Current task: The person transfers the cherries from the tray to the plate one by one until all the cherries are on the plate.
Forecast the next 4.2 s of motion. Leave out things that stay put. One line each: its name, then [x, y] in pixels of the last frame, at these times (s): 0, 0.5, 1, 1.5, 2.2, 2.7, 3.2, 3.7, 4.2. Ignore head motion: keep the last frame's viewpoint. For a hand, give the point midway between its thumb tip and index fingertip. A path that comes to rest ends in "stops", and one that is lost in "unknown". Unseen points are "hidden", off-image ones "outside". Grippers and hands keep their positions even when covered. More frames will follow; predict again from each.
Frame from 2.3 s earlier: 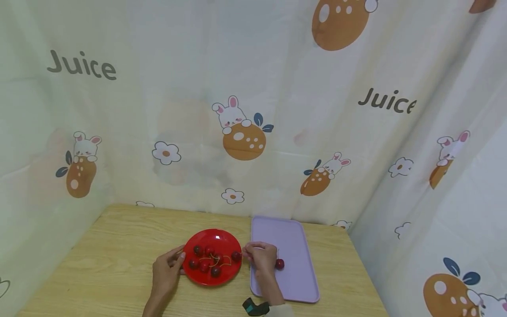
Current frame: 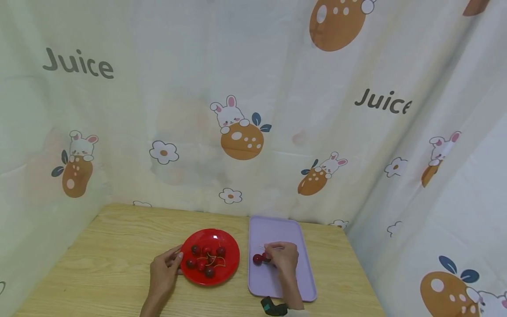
dark red cherry: [277, 263] [277, 263] [277, 263] [277, 263] [277, 263] [279, 264] [280, 255] [281, 255] [273, 250]
right hand: [274, 244] [285, 242] [285, 244] [281, 244] [279, 247] [284, 247] stops

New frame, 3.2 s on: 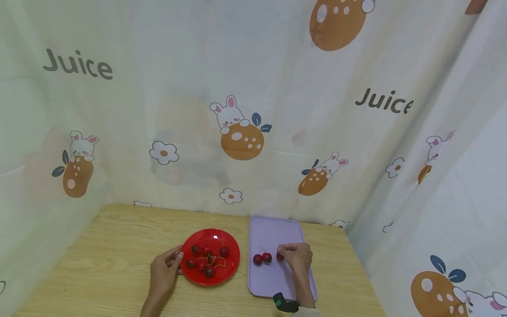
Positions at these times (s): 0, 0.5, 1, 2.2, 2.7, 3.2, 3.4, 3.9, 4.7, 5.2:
dark red cherry: [280, 255] [282, 255] [274, 251] [254, 248] [244, 250] [240, 251] [239, 249] [231, 247] [221, 243] [219, 243]
right hand: [287, 245] [289, 248] [286, 248] [271, 246] [261, 247] [258, 249] [257, 247] [250, 245] [239, 240] [235, 239]

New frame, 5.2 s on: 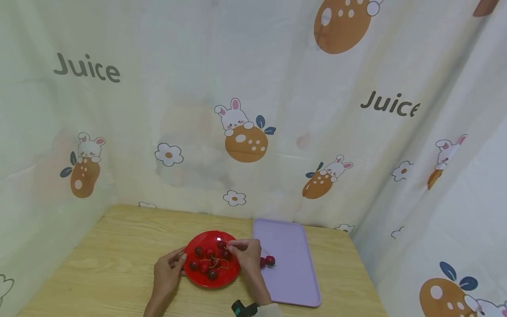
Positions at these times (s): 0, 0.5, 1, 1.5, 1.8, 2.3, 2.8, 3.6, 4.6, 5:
right hand: [238, 241] [235, 242] [231, 245] [228, 247] [229, 245] [243, 238] [261, 233] [271, 233] [271, 244] [272, 245]

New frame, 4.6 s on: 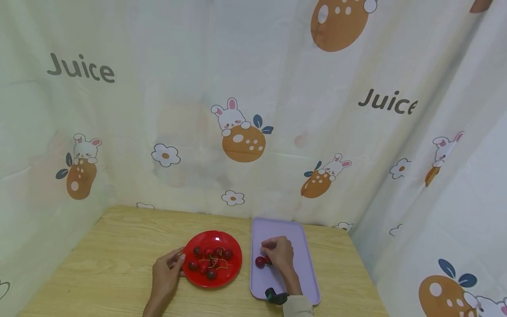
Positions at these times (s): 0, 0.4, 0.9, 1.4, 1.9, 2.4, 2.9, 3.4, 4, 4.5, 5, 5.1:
red cherry: [269, 261] [269, 261] [269, 261] [270, 262] [273, 261] [277, 255] [275, 253] [270, 253] [262, 251] [251, 255] [240, 259] [239, 259]
right hand: [270, 244] [271, 244] [272, 245] [279, 243] [283, 242] [287, 239] [285, 237] [281, 237] [272, 236] [260, 240] [248, 243] [246, 243]

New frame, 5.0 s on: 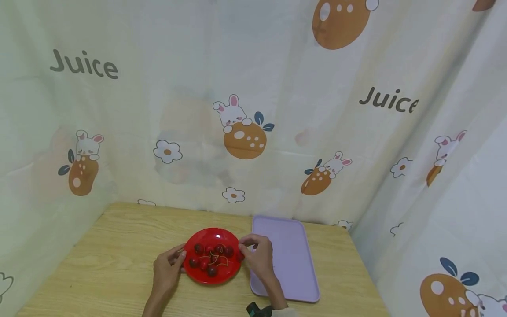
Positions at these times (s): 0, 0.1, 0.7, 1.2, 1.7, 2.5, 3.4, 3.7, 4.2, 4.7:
red cherry: [241, 255] [239, 256] [232, 260] stops
right hand: [249, 240] [247, 240] [239, 244] [237, 245] [239, 239] [261, 229] [281, 245] [281, 252] [280, 258] [280, 261]

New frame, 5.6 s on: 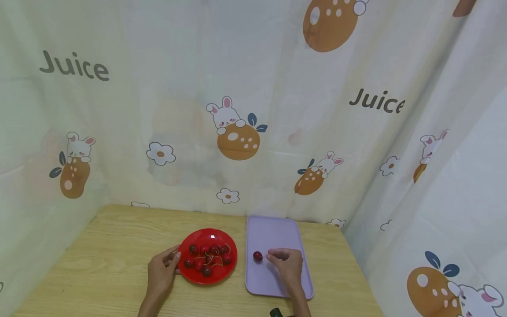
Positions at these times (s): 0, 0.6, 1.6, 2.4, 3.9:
dark red cherry: [257, 256] [250, 255] [237, 257] [222, 266] [219, 266]
right hand: [276, 250] [270, 249] [258, 250] [244, 255] [251, 251]

